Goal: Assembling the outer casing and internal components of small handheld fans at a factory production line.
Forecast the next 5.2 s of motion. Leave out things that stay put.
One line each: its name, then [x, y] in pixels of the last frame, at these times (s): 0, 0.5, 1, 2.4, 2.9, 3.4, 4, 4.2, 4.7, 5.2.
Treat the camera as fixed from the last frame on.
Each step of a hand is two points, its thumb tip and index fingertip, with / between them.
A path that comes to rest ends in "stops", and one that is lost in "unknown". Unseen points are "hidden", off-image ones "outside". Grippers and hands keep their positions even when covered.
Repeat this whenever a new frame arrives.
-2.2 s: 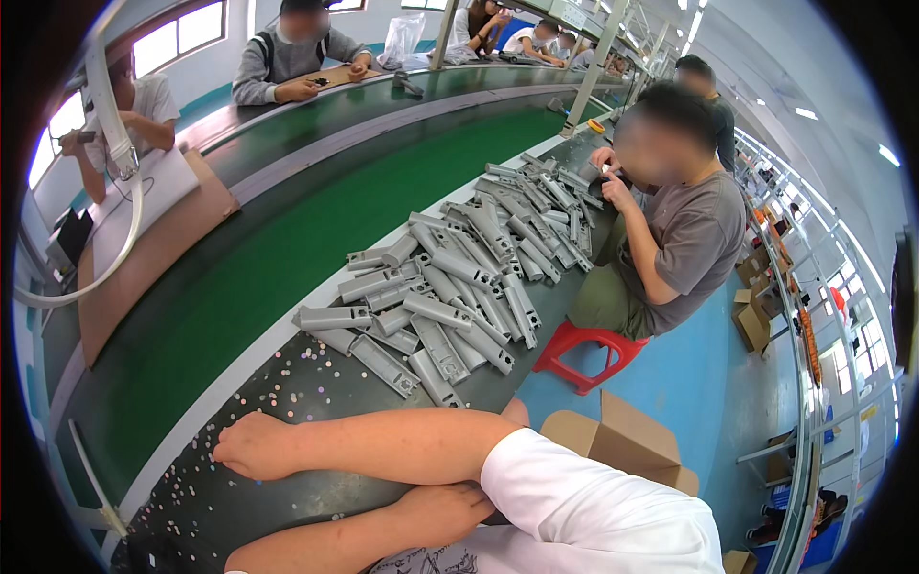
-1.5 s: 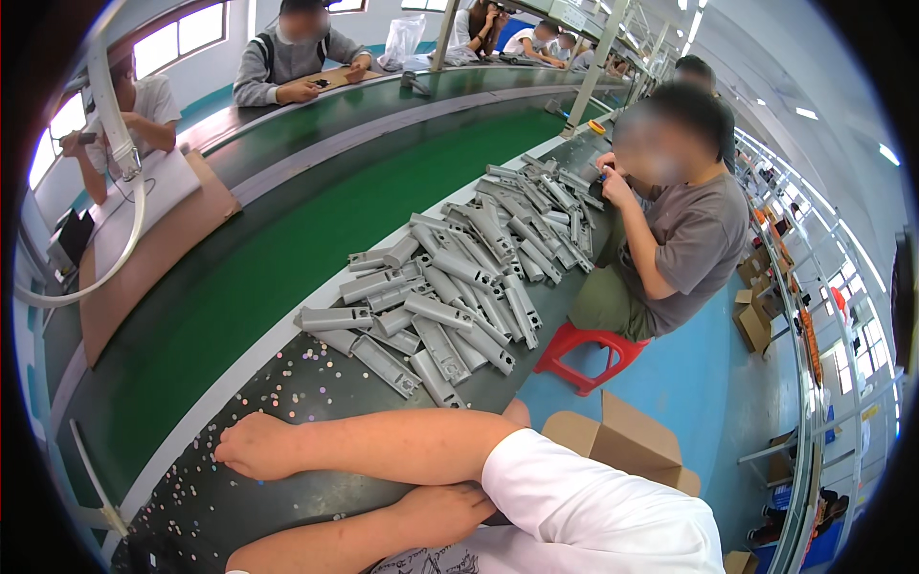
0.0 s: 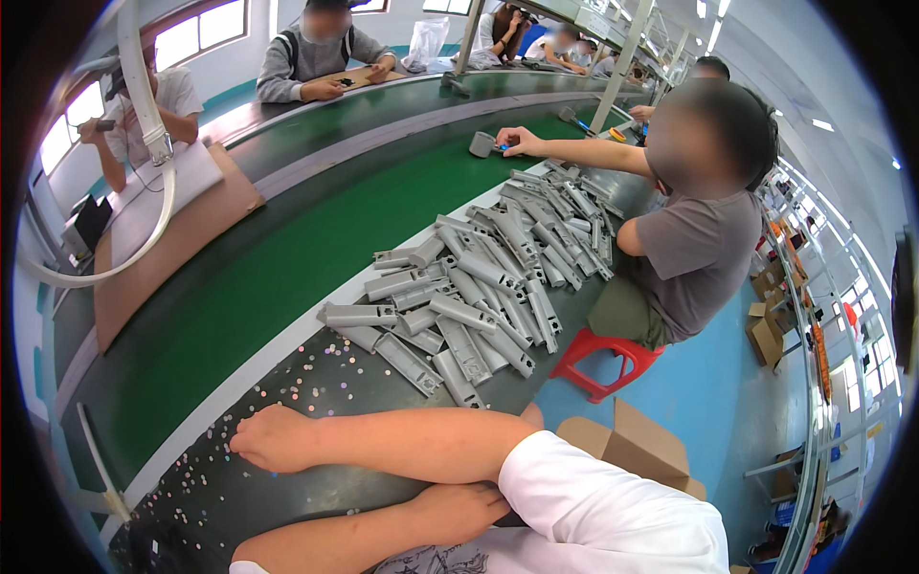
gray handheld fan body with blue battery: [488, 145] [488, 145] [488, 145] [444, 157] [472, 380] [408, 509] [377, 548] [365, 554] [336, 558] [340, 562]
gray plastic handle cover: [462, 313] [462, 313] [462, 313] [462, 313] [462, 313] [462, 313] [462, 313] [458, 300] [415, 422] [408, 450]
left hand: [487, 515]/[509, 501] [494, 528]/[504, 519] [485, 515]/[498, 507] [490, 504]/[499, 502] [414, 427]/[434, 405] [379, 472]/[404, 449] [384, 517]/[399, 485] [379, 526]/[391, 490] [341, 523]/[384, 487] [333, 542]/[364, 503]

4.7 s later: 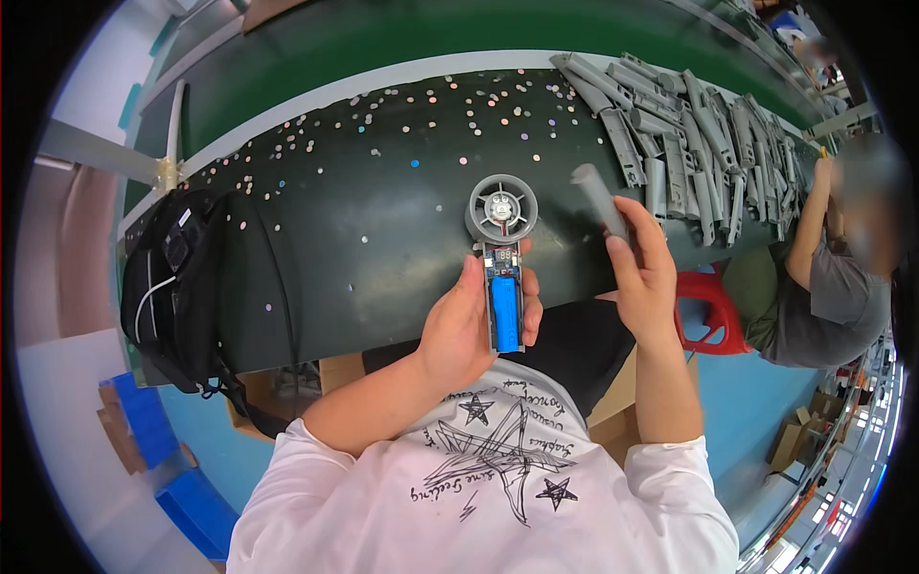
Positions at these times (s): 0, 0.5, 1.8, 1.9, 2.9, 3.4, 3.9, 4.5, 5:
gray handheld fan body with blue battery: [501, 250] [494, 259] [489, 253] [490, 253] [490, 246] [476, 258] [498, 274] [519, 297] [533, 299]
gray plastic handle cover: [602, 202] [573, 226] [536, 287] [537, 289] [531, 293] [518, 304] [537, 324] [547, 346] [557, 349]
left hand: [461, 252]/[529, 245] [433, 271]/[499, 247] [466, 267]/[498, 232] [468, 268]/[500, 233] [486, 280]/[509, 234] [496, 289]/[520, 249] [515, 314]/[462, 220] [524, 354]/[452, 240] [533, 354]/[457, 239]
right hand: [618, 240]/[615, 202] [578, 246]/[591, 215] [569, 341]/[572, 309] [568, 342]/[570, 310] [553, 349]/[554, 318] [542, 368]/[552, 325] [548, 375]/[552, 326] [554, 390]/[562, 352] [552, 388]/[572, 346]

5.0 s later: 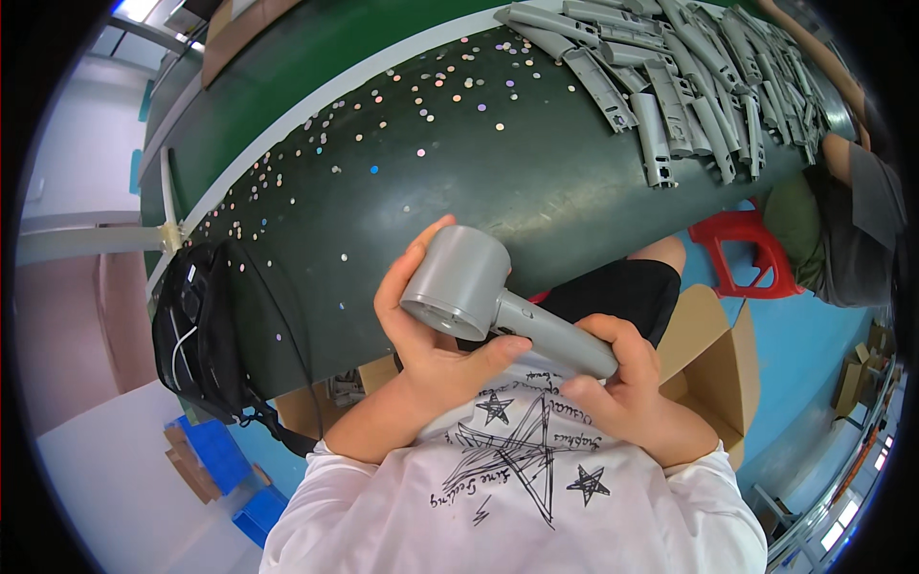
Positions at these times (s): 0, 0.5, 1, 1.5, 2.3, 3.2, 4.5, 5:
gray handheld fan body with blue battery: [484, 300] [489, 298] [499, 299] [500, 295] [534, 309] [550, 294] [506, 303] [497, 335]
gray plastic handle cover: [554, 339] [561, 335] [565, 334] [559, 329] [559, 356] [574, 348] [607, 335] [605, 352]
left hand: [527, 348]/[412, 242] [534, 346]/[423, 238] [534, 342]/[431, 247] [539, 343]/[429, 228] [556, 347]/[505, 213] [535, 310]/[524, 218] [467, 318]/[447, 199] [452, 375]/[411, 248]
right hand: [559, 380]/[577, 331] [584, 377]/[583, 329] [578, 360]/[586, 335] [556, 360]/[569, 331] [578, 357]/[540, 337] [599, 328]/[559, 365] [627, 365]/[576, 329] [616, 398]/[572, 338]

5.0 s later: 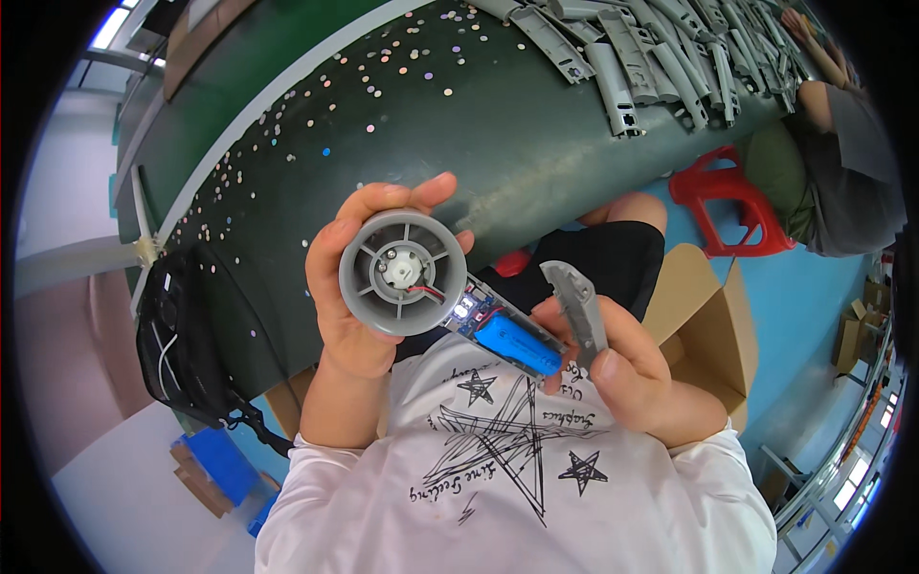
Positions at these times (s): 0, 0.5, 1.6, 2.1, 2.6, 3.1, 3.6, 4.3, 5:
gray handheld fan body with blue battery: [444, 297] [445, 292] [441, 287] [438, 288] [434, 284] [441, 284] [444, 283] [444, 284] [462, 279]
gray plastic handle cover: [579, 311] [552, 298] [530, 302] [535, 294] [520, 318] [510, 313] [510, 309] [527, 320] [537, 316]
left hand: [404, 347]/[341, 214] [402, 349]/[344, 213] [412, 346]/[342, 226] [418, 349]/[351, 229] [412, 343]/[345, 229] [418, 342]/[344, 228] [430, 333]/[340, 225] [492, 320]/[365, 209] [502, 323]/[388, 213]
right hand: [596, 360]/[542, 300] [565, 351]/[531, 293] [529, 362]/[525, 281] [539, 350]/[521, 285] [519, 362]/[532, 283] [506, 351]/[527, 281] [503, 344]/[517, 266] [546, 360]/[527, 315] [535, 361]/[531, 319]

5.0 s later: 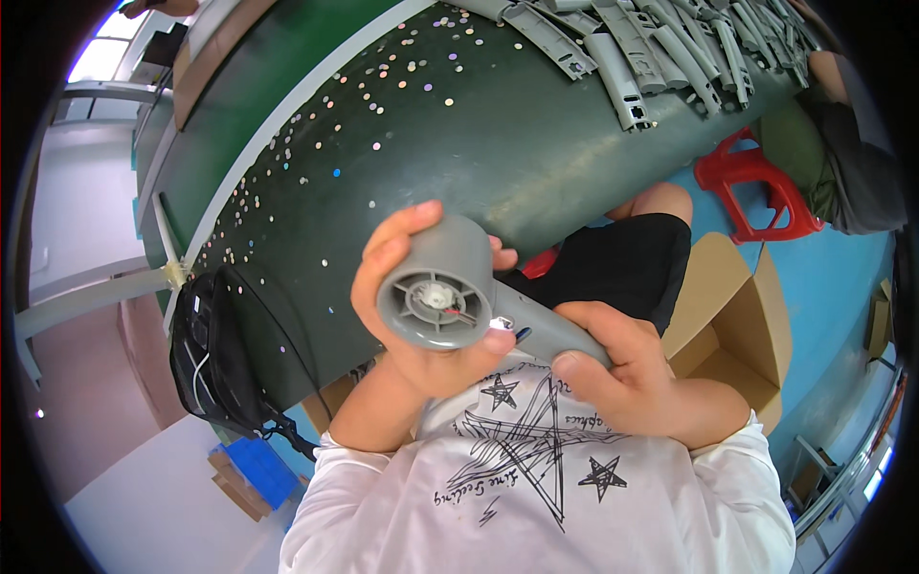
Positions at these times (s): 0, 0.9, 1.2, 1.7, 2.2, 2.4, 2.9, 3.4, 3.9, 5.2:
gray handheld fan body with blue battery: [468, 300] [476, 289] [516, 400] [550, 399] [447, 278] [477, 287] [450, 247] outside outside hidden
gray plastic handle cover: [547, 331] [547, 330] [540, 325] [526, 316] [513, 307] [543, 316] [521, 268] outside outside hidden
gray handheld fan body with blue battery: hidden hidden outside outside outside outside outside outside [226, 37] [243, 166]
gray plastic handle cover: [551, 42] [551, 42] [551, 42] [551, 42] [551, 42] [551, 42] [551, 42] hidden hidden [539, 161]
left hand: [516, 337]/[389, 242] [505, 375]/[407, 237] [558, 464]/[541, 495] [566, 390]/[578, 397] [497, 344]/[371, 196] [535, 329]/[419, 190] [508, 289]/[401, 176] [600, 161]/[595, 160] [612, 158]/[611, 156] [358, 143]/[407, 116]
right hand: [552, 373]/[548, 330] [547, 376]/[530, 300] [479, 319]/[445, 270] [490, 302]/[468, 271] [523, 324]/[499, 268] [565, 334]/[537, 287] [548, 275]/[532, 238] outside [356, 2]/outside [571, 121]/[537, 108]

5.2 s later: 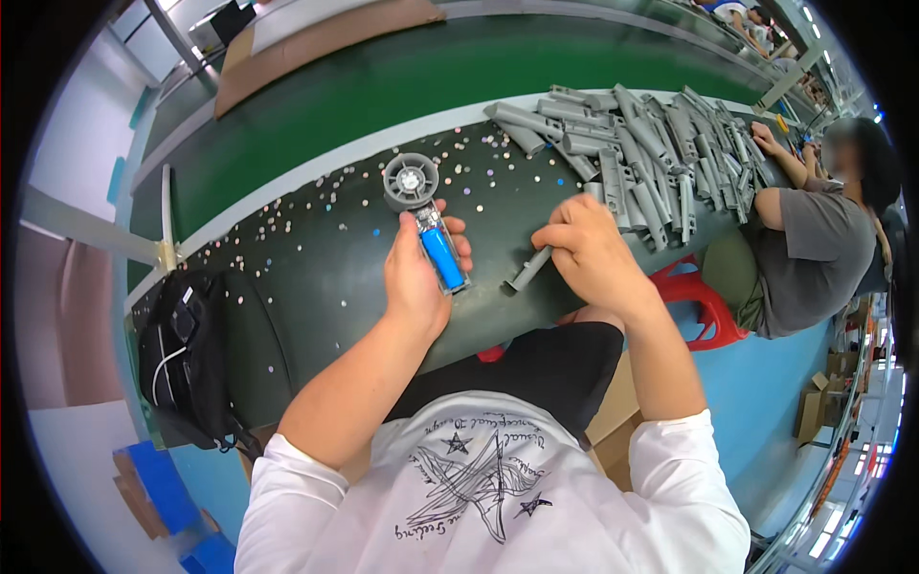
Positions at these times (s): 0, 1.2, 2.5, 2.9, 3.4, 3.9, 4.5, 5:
gray handheld fan body with blue battery: [424, 214] [479, 304] [488, 299] [461, 303] [455, 325] [458, 370] [461, 338] [472, 341]
gray plastic handle cover: [531, 267] [549, 324] [515, 338] [497, 342] [523, 353] [541, 371] [538, 351] [541, 353]
left hand: [404, 214]/[444, 206] [459, 314]/[496, 283] [476, 328]/[501, 285] [467, 325]/[502, 288] [485, 352]/[393, 264] [518, 397]/[437, 317] [508, 374]/[428, 285] [515, 375]/[450, 278]
right hand: [560, 243]/[540, 228] [563, 376]/[561, 343] [535, 388]/[521, 357] [526, 396]/[531, 354] [532, 410]/[538, 365] [542, 409]/[555, 378] [527, 388]/[551, 360] [534, 400]/[549, 369]

